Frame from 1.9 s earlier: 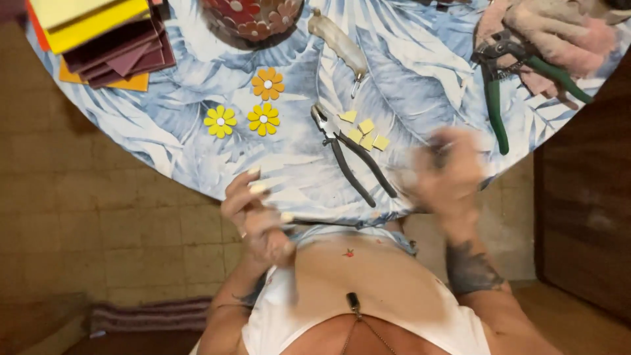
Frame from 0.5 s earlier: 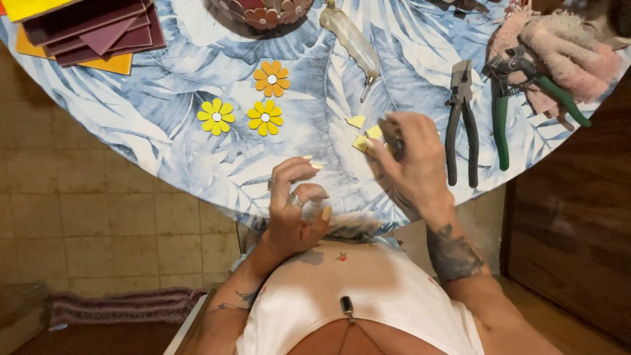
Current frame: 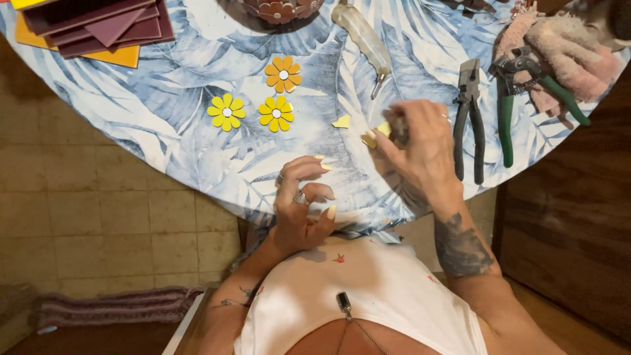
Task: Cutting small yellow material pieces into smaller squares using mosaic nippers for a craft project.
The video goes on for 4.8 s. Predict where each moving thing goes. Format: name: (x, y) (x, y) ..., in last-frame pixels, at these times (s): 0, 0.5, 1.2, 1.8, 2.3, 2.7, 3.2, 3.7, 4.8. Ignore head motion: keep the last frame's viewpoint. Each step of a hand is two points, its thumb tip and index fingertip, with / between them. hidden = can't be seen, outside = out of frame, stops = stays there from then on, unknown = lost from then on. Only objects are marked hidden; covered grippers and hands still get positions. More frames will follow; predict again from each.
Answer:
small yellow tile piece: hidden hidden hidden hidden (388, 141) (364, 135) stops
small yellow tile piece: hidden hidden hidden hidden (388, 140) (388, 140) (383, 131) (384, 125) (384, 125)
left hand: (335, 210)/(329, 200) (324, 206)/(320, 202) (324, 203)/(319, 202) (325, 202)/(319, 202) (329, 204)/(324, 202) (330, 204)/(324, 202) (332, 207)/(327, 201) (263, 164)/(253, 154) (279, 150)/(259, 130)
right hand: (370, 134)/(386, 114) (358, 126)/(373, 113) (349, 139)/(360, 121) (372, 134)/(384, 125) (380, 150)/(397, 138) (362, 147)/(375, 129) (387, 146)/(394, 128) (386, 133)/(402, 110) (393, 132)/(403, 114)

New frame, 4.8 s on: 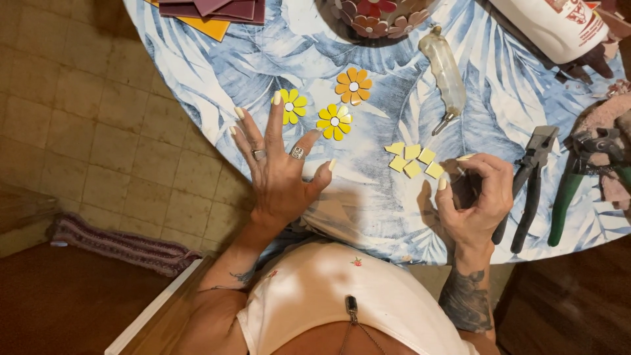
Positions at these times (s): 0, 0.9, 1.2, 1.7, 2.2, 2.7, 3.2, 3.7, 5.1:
large pale yellow rectangular tile: hidden hidden hidden hidden hidden hidden hidden (373, 170) (423, 232)
small pointed yellow tile piece: (395, 149) (395, 149) (395, 149) (395, 149) (395, 149) (397, 146) (404, 123) (411, 102) (411, 102)
small yellow tile piece: (412, 152) (412, 152) (412, 152) (412, 152) (412, 152) (418, 151) (423, 128) (428, 107) (428, 107)
small yellow tile piece: (427, 156) (427, 156) (427, 156) (427, 156) (427, 156) (430, 156) (434, 133) (438, 112) (438, 112)
left hand: (330, 159)/(317, 134) (300, 167)/(289, 153) (308, 166)/(294, 151) (214, 39)/outside outside outside outside (411, 224)/(372, 140) (426, 230)/(432, 200)
right hand: (447, 178)/(464, 163) (485, 179)/(466, 174) (483, 178)/(457, 180) (469, 186)/(459, 201) (475, 180)/(461, 198) (395, 232)/(385, 177) (388, 192)/(385, 126) (428, 228)/(416, 186) (431, 211)/(448, 154)

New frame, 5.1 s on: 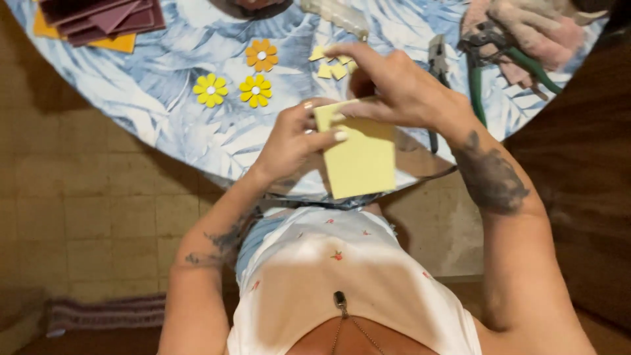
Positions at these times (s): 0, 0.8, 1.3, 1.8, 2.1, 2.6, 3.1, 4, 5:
clear-handled glass cutter: (338, 16) (338, 16) (331, 10) (393, 12) (421, 74) (410, 84) (395, 157) (391, 160) (384, 162)
large pale yellow rectangular tile: (358, 151) (329, 135) stops
left hand: (345, 135)/(343, 110) (306, 139)/(287, 123) (283, 159)/(273, 137) (290, 164)/(275, 139) (296, 165)/(280, 138) (305, 171)/(280, 133) (305, 184)/(282, 141) (310, 197)/(284, 147) (312, 206)/(285, 148)
right hand: (340, 114)/(329, 57) (458, 51)/(453, 39) (374, 17)/(352, 26) outside (445, 51)/(414, 32) (393, 92)/(398, 81) (407, 163)/(405, 151) (401, 168)/(406, 157) (391, 167)/(402, 161)

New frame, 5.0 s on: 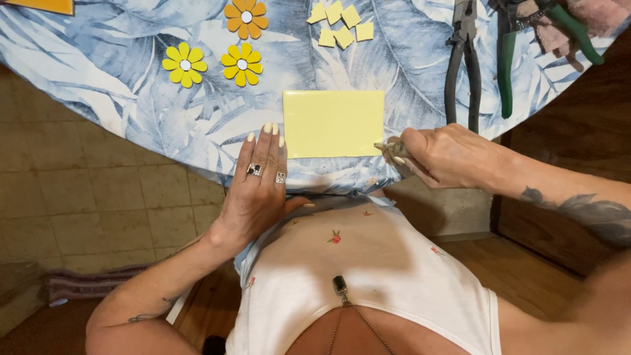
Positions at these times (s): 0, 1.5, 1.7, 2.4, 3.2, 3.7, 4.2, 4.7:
clear-handled glass cutter: (396, 150) (376, 148) (370, 149) (353, 149) (322, 150) (304, 149) (371, 140) (422, 150)
left hand: (316, 201)/(284, 140) (318, 207)/(280, 142) (316, 207)/(279, 143) (315, 203)/(279, 143) (309, 211)/(278, 146) (309, 215)/(278, 150) (305, 173)/(284, 103) (304, 170)/(286, 92)
right hand: (405, 157)/(418, 150) (389, 157)/(400, 154) (382, 158)/(395, 155) (367, 158)/(376, 155) (337, 157)/(346, 155) (314, 160)/(325, 146) (399, 148)/(400, 126) (435, 159)/(442, 140)

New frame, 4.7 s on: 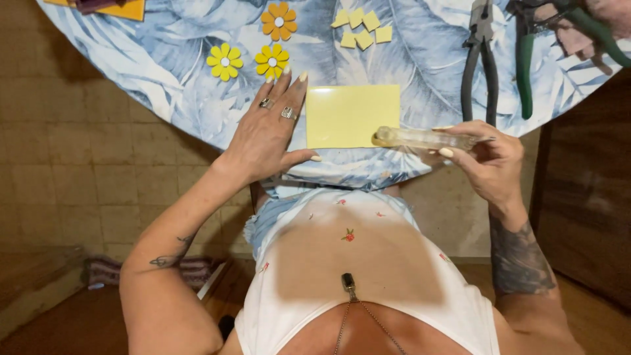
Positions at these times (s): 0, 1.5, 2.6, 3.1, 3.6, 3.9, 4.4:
black-handled pliers: (480, 57) (482, 54) (429, 100) (422, 103) (422, 104) (421, 104) (415, 109)
clear-handled glass cutter: (429, 139) outside stops
large pale yellow rectangular tile: (353, 116) (408, 94) (337, 29) (347, 33) (350, 36) stops
left hand: (319, 156)/(305, 82) (400, 97)/(410, 41) (257, 16)/outside (268, 25)/outside (271, 25)/outside (254, 36)/outside (278, 20)/outside
right hand: (442, 148)/(449, 131) (472, 85)/(501, 82) (451, 122)/(464, 127) (443, 124)/(456, 127) (441, 126)/(461, 128) (440, 127)/(468, 127) (437, 131)/(460, 132)

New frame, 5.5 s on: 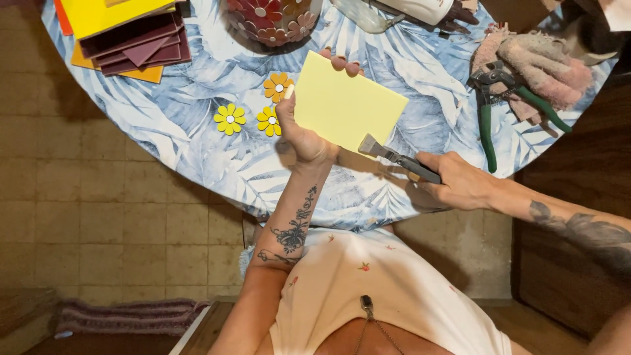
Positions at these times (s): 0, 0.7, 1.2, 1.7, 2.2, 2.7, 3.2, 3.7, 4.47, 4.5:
black-handled pliers: (398, 159) (397, 160) (401, 161) (404, 167) (417, 207) (433, 164) (413, 164) (397, 161) (401, 155) (402, 155)
large pale yellow rectangular tile: (348, 104) (349, 106) (353, 106) (357, 107) (368, 94) (321, 164) (334, 167) (323, 140) (329, 135) (329, 135)
left hand: (292, 95)/(326, 58) (289, 91)/(329, 58) (296, 93)/(337, 60) (301, 88)/(343, 57) (366, 117)/(365, 99) (327, 150)/(338, 151) (343, 149)/(346, 153) (248, 144)/(307, 77) (285, 129)/(308, 78) (285, 129)/(308, 77)
right hand: (421, 184)/(421, 183) (418, 184)/(422, 185) (419, 183)/(426, 185) (427, 190)/(424, 186) (428, 225)/(421, 238) (461, 194)/(435, 158) (446, 186)/(407, 154) (416, 188)/(395, 160) (420, 179)/(407, 165) (420, 179)/(407, 166)

